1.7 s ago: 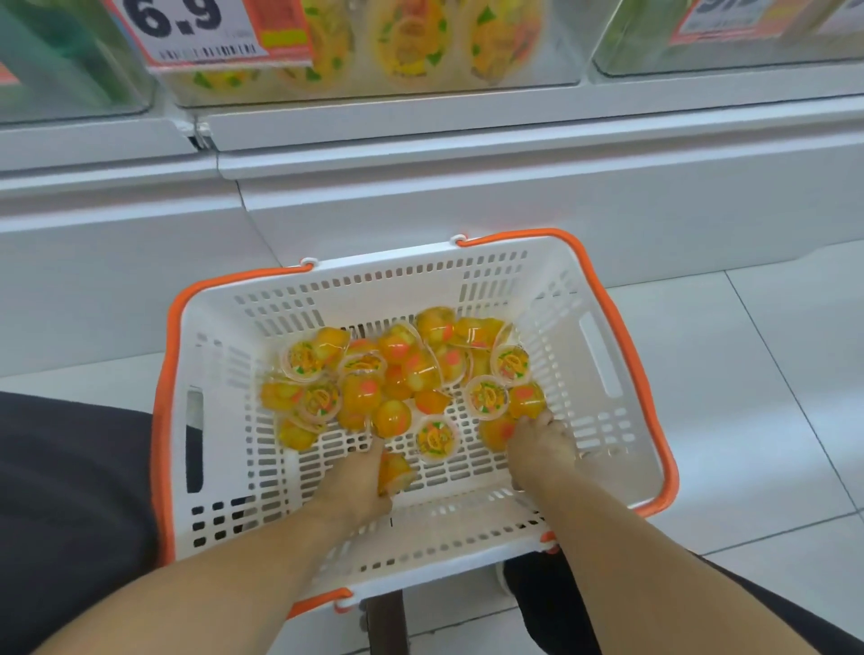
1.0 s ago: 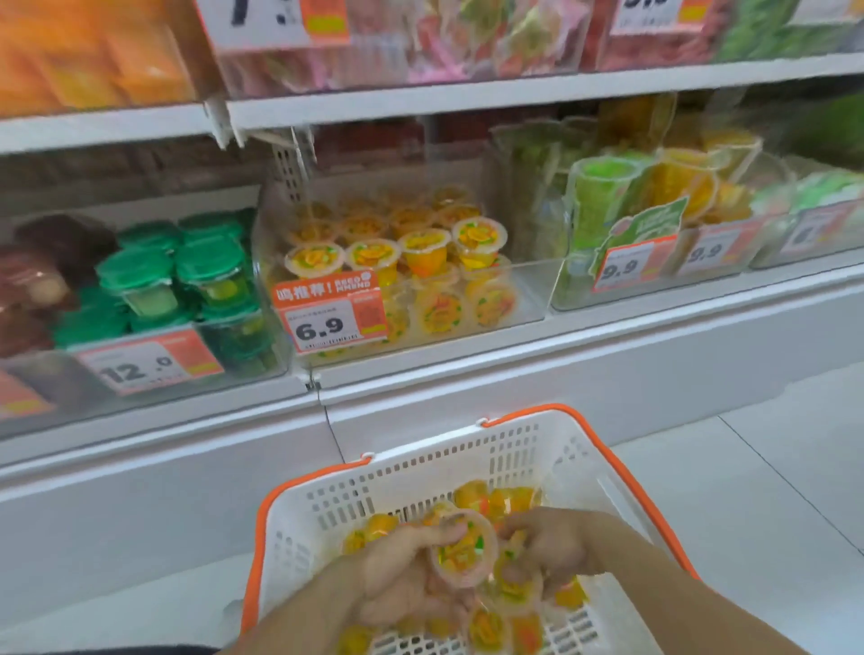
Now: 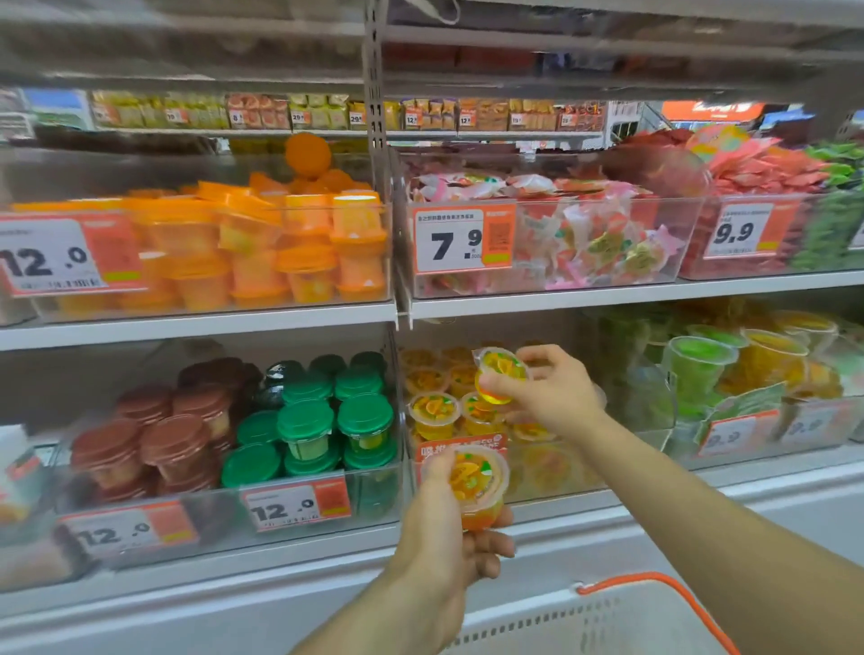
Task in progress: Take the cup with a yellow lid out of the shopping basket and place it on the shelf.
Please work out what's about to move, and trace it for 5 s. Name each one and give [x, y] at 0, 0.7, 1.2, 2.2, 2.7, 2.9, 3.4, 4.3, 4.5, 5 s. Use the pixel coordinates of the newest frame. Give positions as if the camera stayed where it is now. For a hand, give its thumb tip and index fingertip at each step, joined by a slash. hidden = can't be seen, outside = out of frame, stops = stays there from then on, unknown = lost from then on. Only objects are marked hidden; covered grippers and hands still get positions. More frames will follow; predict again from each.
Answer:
yellow-lidded jelly cup: [501, 374] [424, 345] [416, 335] stops
yellow-lidded jelly cup: [473, 486] [440, 468] [433, 438] [423, 356] stops
yellow-lidded jelly cup: hidden hidden hidden hidden hidden hidden outside outside outside [553, 543]
yellow-lidded jelly cup: hidden hidden hidden hidden hidden hidden hidden outside outside [439, 555]
left hand: [448, 439]/[499, 476] [416, 434]/[462, 463] [407, 418]/[451, 441] [420, 418]/[454, 447] [460, 443]/[471, 464] [519, 566]/[508, 588] outside outside outside [438, 498]/[471, 553]
right hand: [477, 381]/[512, 357] [420, 350]/[448, 331] [457, 460]/[421, 407] [421, 381]/[425, 349] [438, 390]/[452, 352] [509, 375]/[508, 398] outside outside outside [580, 571]/[538, 510]

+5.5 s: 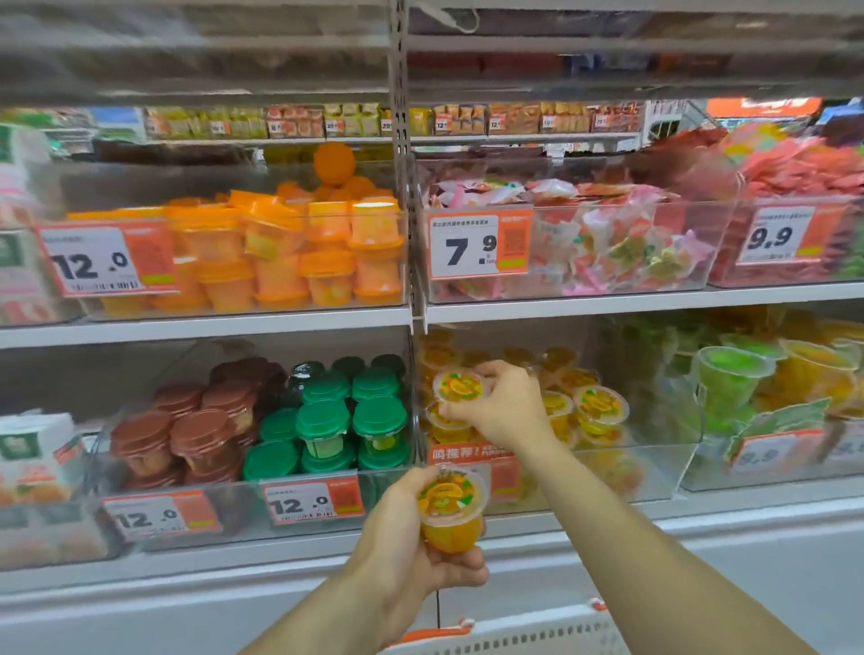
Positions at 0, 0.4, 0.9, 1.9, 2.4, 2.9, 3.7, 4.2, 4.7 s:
yellow-lidded jelly cup: [452, 508] [485, 482] [473, 467] [500, 341] [480, 340] stops
left hand: [439, 468]/[482, 503] [468, 453]/[505, 468] [452, 446]/[482, 454] [481, 477]/[446, 418] [473, 479]/[448, 427] outside outside outside outside
right hand: [438, 406]/[477, 364] [459, 412]/[478, 375] [478, 400]/[481, 381] [478, 348]/[496, 333] [506, 366]/[498, 355] [571, 542]/[568, 557] outside outside outside/[526, 653]

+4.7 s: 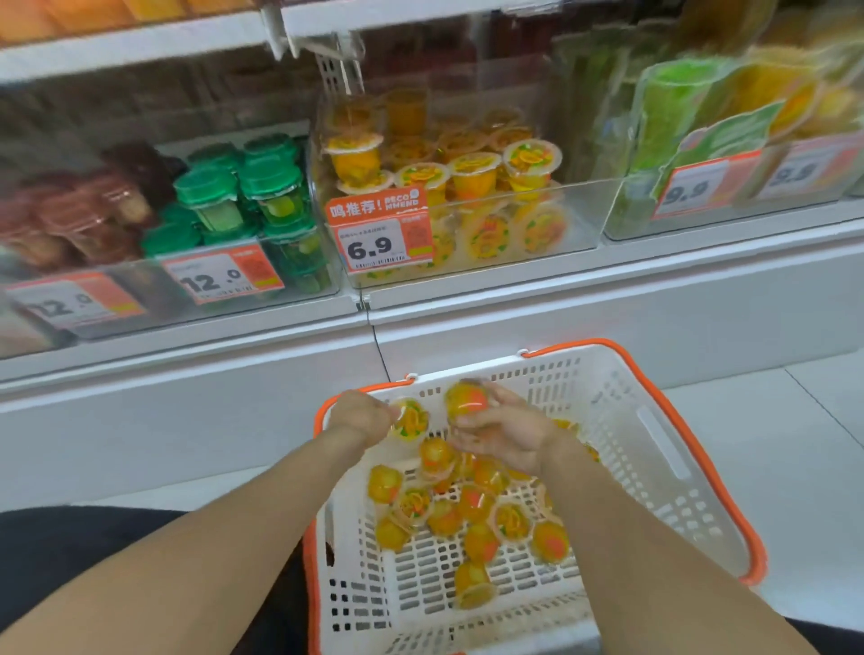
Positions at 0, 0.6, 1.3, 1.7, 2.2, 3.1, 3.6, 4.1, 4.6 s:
yellow-lidded jelly cup: [467, 402] [485, 260] [412, 129] [404, 122] [401, 109] stops
yellow-lidded jelly cup: [409, 420] [389, 301] [453, 274] [426, 234] [382, 176] [415, 151] stops
left hand: [396, 409]/[386, 418] [381, 269]/[408, 285] [412, 245]/[452, 263] [385, 208]/[421, 220] [360, 124]/[366, 131] [420, 234]/[423, 202] [432, 431]/[421, 443] [420, 469]/[417, 438] [465, 469]/[453, 452]
right hand: [455, 430]/[452, 385] [462, 265]/[466, 236] [397, 139]/[441, 131] [414, 138]/[440, 122] [405, 216]/[364, 143] [403, 171]/[445, 118] [430, 275]/[461, 307] [518, 530]/[519, 528] [489, 496]/[497, 466]

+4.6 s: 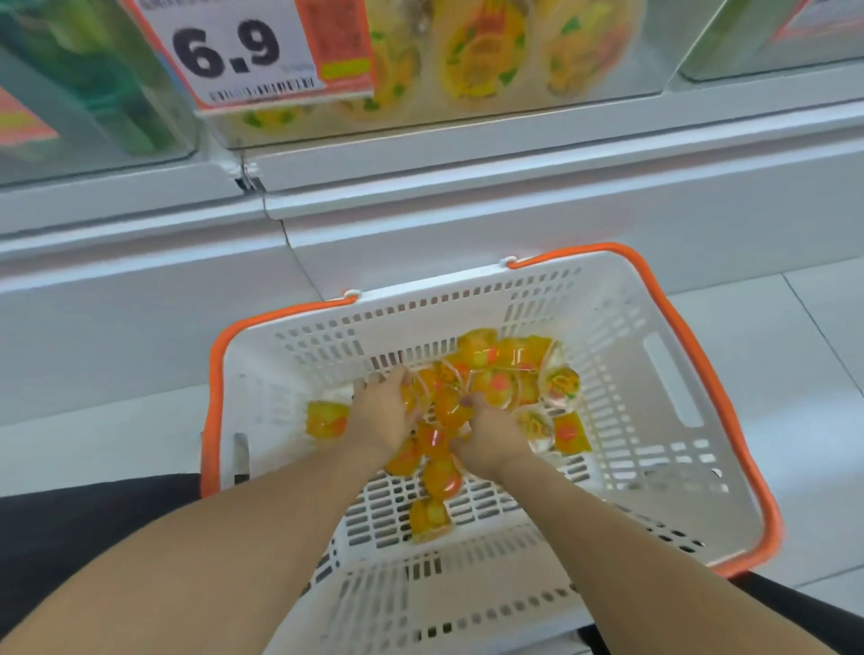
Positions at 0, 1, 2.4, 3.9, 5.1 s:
yellow-lidded jelly cup: [456, 409] [410, 453] outside outside outside
yellow-lidded jelly cup: [410, 394] [319, 340] [434, 55] outside outside
left hand: [424, 403]/[410, 382] [316, 310]/[322, 389] outside outside [390, 304]/[374, 322]
right hand: [452, 435]/[462, 397] [393, 449]/[399, 445] outside outside outside

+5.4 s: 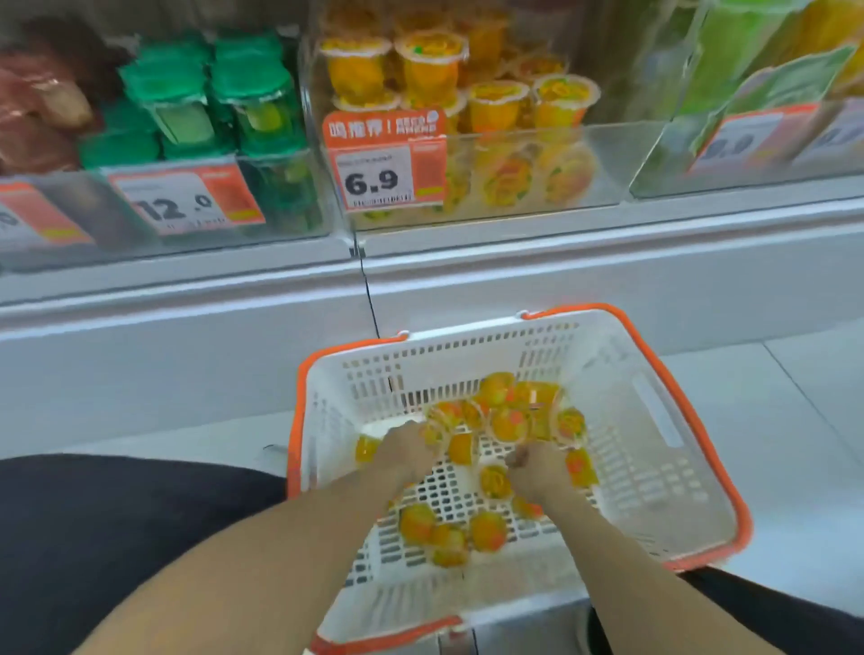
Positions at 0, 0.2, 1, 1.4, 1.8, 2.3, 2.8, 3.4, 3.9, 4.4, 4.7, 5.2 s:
yellow-lidded jelly cup: [495, 481] [495, 481] [460, 463] [550, 243] [542, 43] [495, 59] stops
yellow-lidded jelly cup: hidden [398, 470] [409, 440] [422, 291] [463, 260] [471, 191] [478, 79] [584, 26] [542, 14] [539, 18] [540, 12] [529, 6]
left hand: [431, 448]/[420, 453] [428, 506]/[408, 460] [427, 426]/[422, 430] [459, 258]/[438, 296] [512, 245]/[466, 244] [517, 216]/[480, 153] [546, 67]/[465, 13] [502, 150]/[474, 34] [475, 259]/[470, 200] [481, 229]/[468, 188] [486, 224]/[471, 193] [489, 200]/[475, 175]
right hand: [513, 465]/[517, 477] [514, 493]/[516, 472] [443, 467]/[462, 454] [533, 199]/[529, 241] [500, 43]/[564, 20] [484, 58]/[512, 26] [516, 162]/[476, 67] [559, 55]/[586, 4] [534, 22]/[557, 11] [550, 23]/outside [543, 24]/[561, 9] [541, 35]/[553, 9]

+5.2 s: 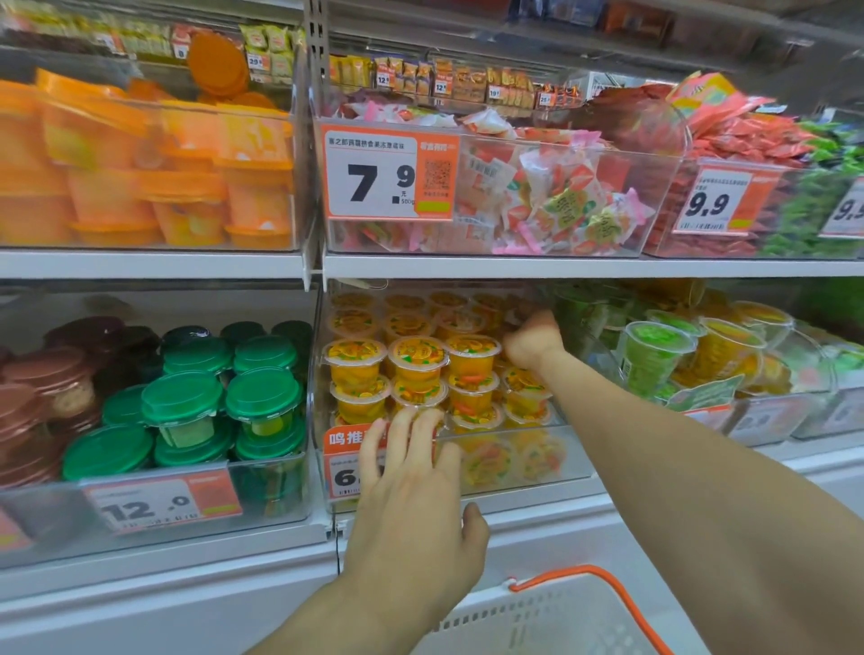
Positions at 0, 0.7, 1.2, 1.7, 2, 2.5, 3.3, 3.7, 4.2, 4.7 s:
yellow-lidded jelly cup: hidden outside outside outside outside outside [408, 627] [361, 651] [396, 636] [518, 577]
yellow-lidded jelly cup: hidden outside outside outside outside outside outside outside outside [552, 494]
left hand: [479, 507]/[462, 473] outside outside outside outside [522, 646]/outside [416, 576]/[428, 622] [376, 603]/[382, 648] [414, 575]/[423, 628] [517, 509]/[542, 534]
right hand: [503, 330]/[510, 310] outside outside outside outside outside/[525, 630] outside outside outside [555, 522]/[565, 473]

